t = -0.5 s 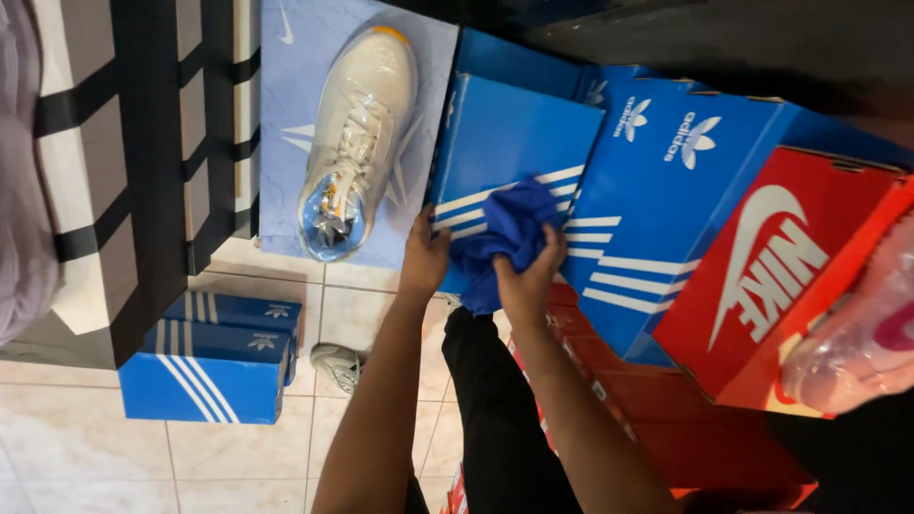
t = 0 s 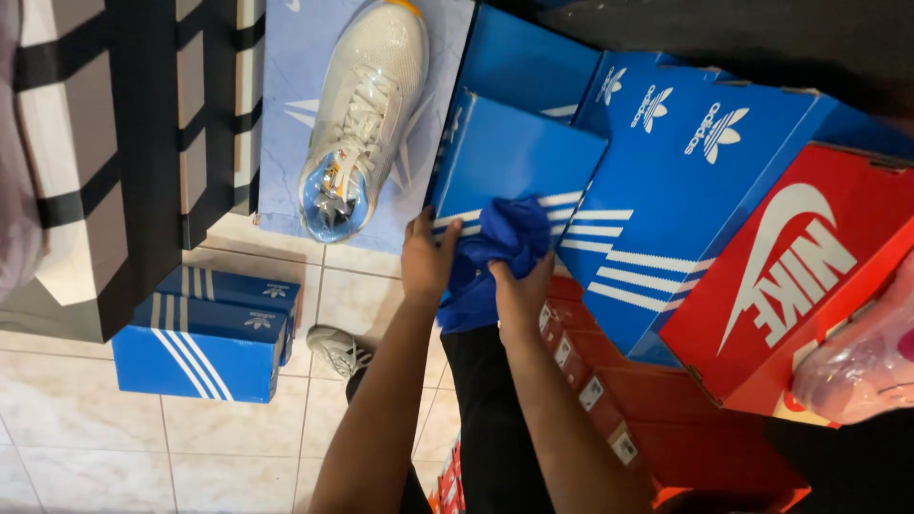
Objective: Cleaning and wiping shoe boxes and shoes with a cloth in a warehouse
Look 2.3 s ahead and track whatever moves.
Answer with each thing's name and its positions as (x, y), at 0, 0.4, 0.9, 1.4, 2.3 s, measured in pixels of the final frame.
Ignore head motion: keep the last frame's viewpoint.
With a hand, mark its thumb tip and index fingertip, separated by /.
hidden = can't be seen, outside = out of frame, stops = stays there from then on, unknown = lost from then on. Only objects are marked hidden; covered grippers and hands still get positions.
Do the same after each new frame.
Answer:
blue Adidas shoe box: (514, 188) (521, 225) (515, 263) (425, 367) (410, 381)
dark blue cloth: (500, 260) (515, 285) (512, 345) (433, 441) (379, 347)
left hand: (461, 224)/(430, 208) (479, 261)/(437, 225) (469, 315)/(429, 268) (389, 412)/(351, 373) (357, 397)/(354, 371)
right hand: (491, 256)/(552, 243) (512, 287)/(542, 266) (502, 347)/(540, 313) (429, 439)/(456, 399) (383, 356)/(374, 328)

